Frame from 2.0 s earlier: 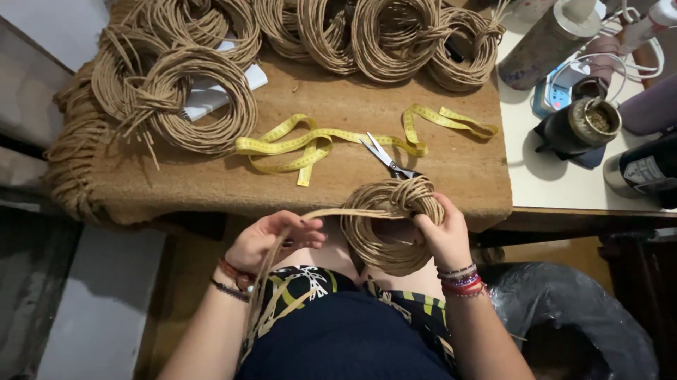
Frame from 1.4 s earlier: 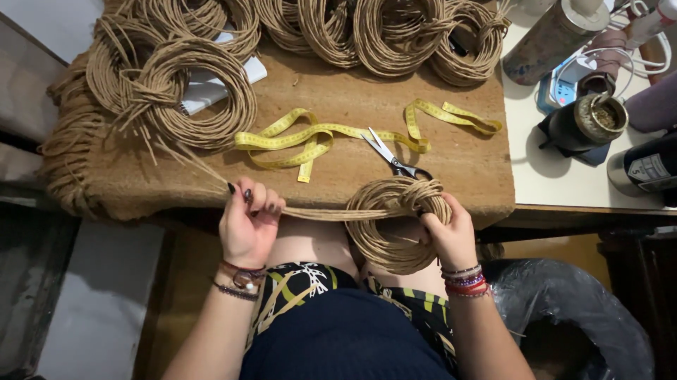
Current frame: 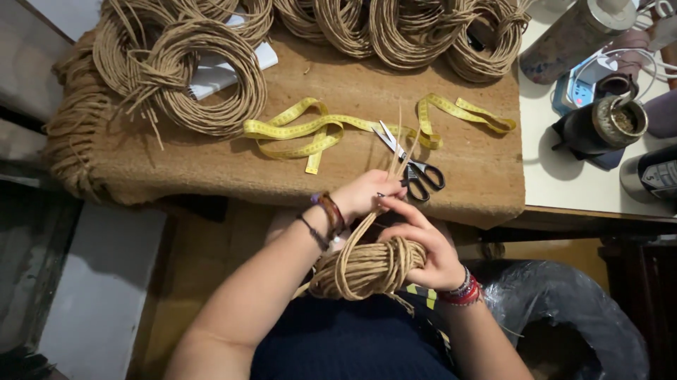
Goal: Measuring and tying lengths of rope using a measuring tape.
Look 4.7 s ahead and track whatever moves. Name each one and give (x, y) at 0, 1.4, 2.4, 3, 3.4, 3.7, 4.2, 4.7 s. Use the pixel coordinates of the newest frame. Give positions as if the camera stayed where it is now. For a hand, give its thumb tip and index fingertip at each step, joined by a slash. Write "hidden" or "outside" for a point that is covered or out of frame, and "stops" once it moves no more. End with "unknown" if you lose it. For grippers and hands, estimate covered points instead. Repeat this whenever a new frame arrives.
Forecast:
coil of tan paper rope: (365, 268) (353, 223) (339, 232) (373, 216) (369, 215) (365, 185) (371, 179) (374, 176)
left hand: (405, 186)/(402, 202) (373, 223)/(383, 214) (373, 243)/(371, 250) (356, 241)/(358, 253) (339, 255)/(353, 242) (360, 218)/(371, 218) (364, 197)/(370, 204) (335, 164)/(357, 151)
right hand: (386, 274)/(380, 240) (385, 240)/(388, 208) (384, 240)/(394, 192) (395, 233)/(410, 186) (393, 233)/(402, 189) (390, 181)/(396, 140) (377, 191)/(366, 176) (386, 172)/(382, 169)

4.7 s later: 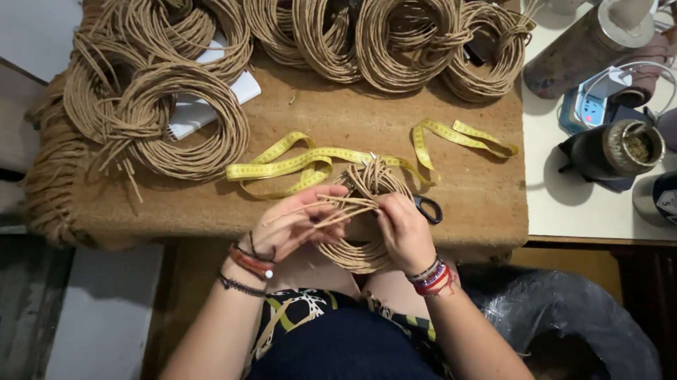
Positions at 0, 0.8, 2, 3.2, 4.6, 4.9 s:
left hand: (320, 212)/(345, 190) (377, 186)/(376, 189) (382, 175)/(382, 171) (382, 217)/(373, 228) (390, 195)/(372, 160) (398, 185)/(374, 172)
right hand: (377, 210)/(372, 205) (392, 204)/(382, 200) (387, 204)/(381, 199) (383, 204)/(377, 201) (408, 197)/(400, 181) (418, 195)/(415, 189)

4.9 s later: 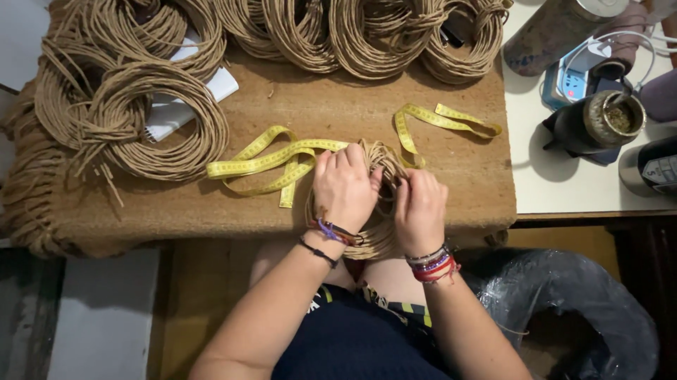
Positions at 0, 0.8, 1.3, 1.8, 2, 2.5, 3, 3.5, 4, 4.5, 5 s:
left hand: (384, 173)/(359, 162) (367, 168)/(359, 154) (370, 172)/(365, 157) (355, 176)/(377, 157) (359, 170)/(375, 153) (364, 170)/(369, 154) (362, 176)/(363, 153) (355, 166)/(356, 162) (302, 157)/(306, 154) (288, 161)/(263, 140) (323, 224)/(313, 206)
right hand: (404, 182)/(401, 176) (388, 185)/(402, 192) (387, 186)/(398, 190) (394, 182)/(402, 187) (392, 178)/(400, 183) (388, 174)/(402, 161) (382, 173)/(385, 167) (369, 208)/(400, 160) (391, 208)/(398, 168) (406, 203)/(415, 167) (385, 194)/(400, 151)

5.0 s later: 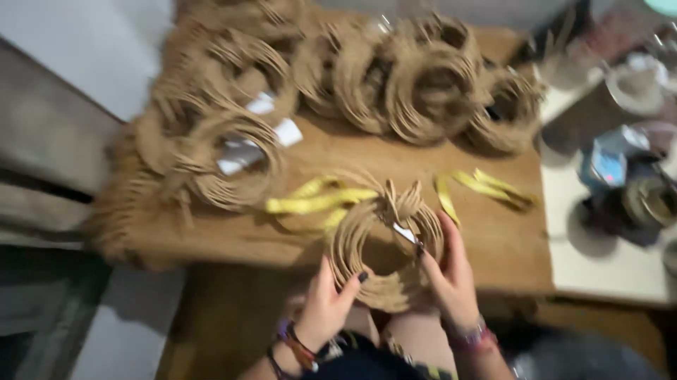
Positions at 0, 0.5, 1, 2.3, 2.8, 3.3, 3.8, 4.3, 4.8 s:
coil of tan paper rope: (385, 251) (287, 94) stops
yellow measuring tape: (338, 196) (338, 196) (338, 196) (355, 296) outside (377, 361) (385, 353) (406, 369) (392, 366)
single tan rope strand: hidden hidden hidden (408, 341) (378, 357) (383, 347) (379, 319) (406, 363) (378, 326)
left hand: (362, 274)/(353, 255) (348, 192)/(340, 153) (391, 296)/(408, 280) (366, 319)/(375, 306) (359, 355)/(368, 335) (353, 337)/(363, 331) (291, 290)/(299, 283) (407, 369)/(397, 354) (297, 317)/(295, 316)
right hand: (425, 253)/(442, 215) (393, 257)/(406, 216) (431, 301)/(432, 273) (432, 353)/(421, 350) (403, 374)/outside (407, 361)/(404, 358) (468, 348)/(457, 353) (412, 366)/(415, 378) (469, 343)/(460, 345)

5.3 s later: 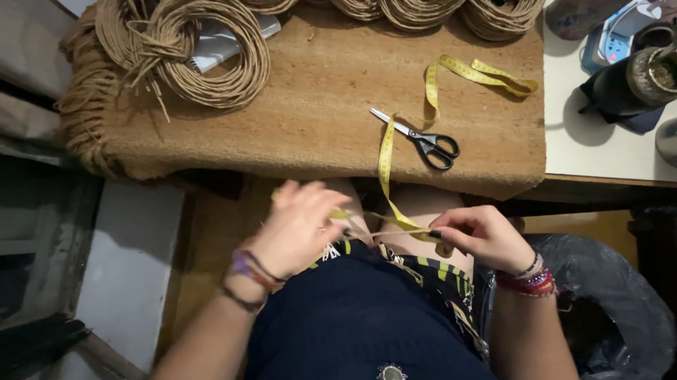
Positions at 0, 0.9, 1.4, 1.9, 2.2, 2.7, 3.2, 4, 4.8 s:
yellow measuring tape: (397, 211) (381, 220) (385, 207) (390, 201) (391, 217) (400, 217) (401, 232) (383, 210) (397, 174)
single tan rope strand: (394, 233) (380, 218) (384, 204) (377, 195) (391, 232) (378, 213) (391, 229) (373, 208) (392, 167)
left hand: (342, 225)/(347, 201) (284, 230)/(287, 240) (274, 224)/(276, 234) (271, 223)/(282, 231) (375, 249)/(382, 211) (316, 215)/(323, 216) (372, 242)/(376, 206) (297, 205)/(303, 193) (337, 169)/(336, 175)
right hand: (435, 232)/(427, 235) (477, 221)/(470, 225) (504, 207)/(494, 208) (492, 210)/(485, 214) (418, 235)/(414, 238) (444, 224)/(436, 226) (422, 231)/(416, 236) (438, 211)/(431, 211) (446, 172)/(440, 168)

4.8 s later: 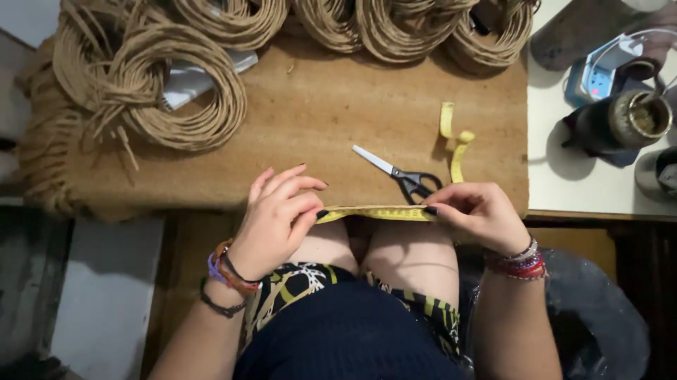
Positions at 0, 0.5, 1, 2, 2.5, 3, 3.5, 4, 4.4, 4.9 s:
yellow measuring tape: (381, 213) (397, 157) (419, 125) (431, 144) (425, 185) (417, 201) (417, 201) (397, 198) (422, 153) (407, 157)
single tan rope strand: (376, 207) (390, 150) (368, 110) (411, 185) (402, 224) (404, 251) (397, 276) (405, 250) (449, 255) (378, 205)
left hand: (319, 211)/(319, 216) (338, 165)/(338, 169) (391, 151)/(399, 133) (404, 181)/(405, 183) (403, 225)/(408, 222) (410, 250)/(409, 243) (342, 235)/(341, 230) (388, 224)/(414, 200) (385, 222)/(407, 169) (388, 118)/(400, 77)
right hand: (431, 211)/(424, 206) (436, 144)/(433, 136) (429, 97)/(428, 89) (418, 185)/(414, 178) (401, 229)/(382, 229) (411, 254)/(393, 265) (424, 242)/(410, 248) (411, 253)/(394, 260) (447, 208)/(428, 220) (376, 208)/(367, 215)

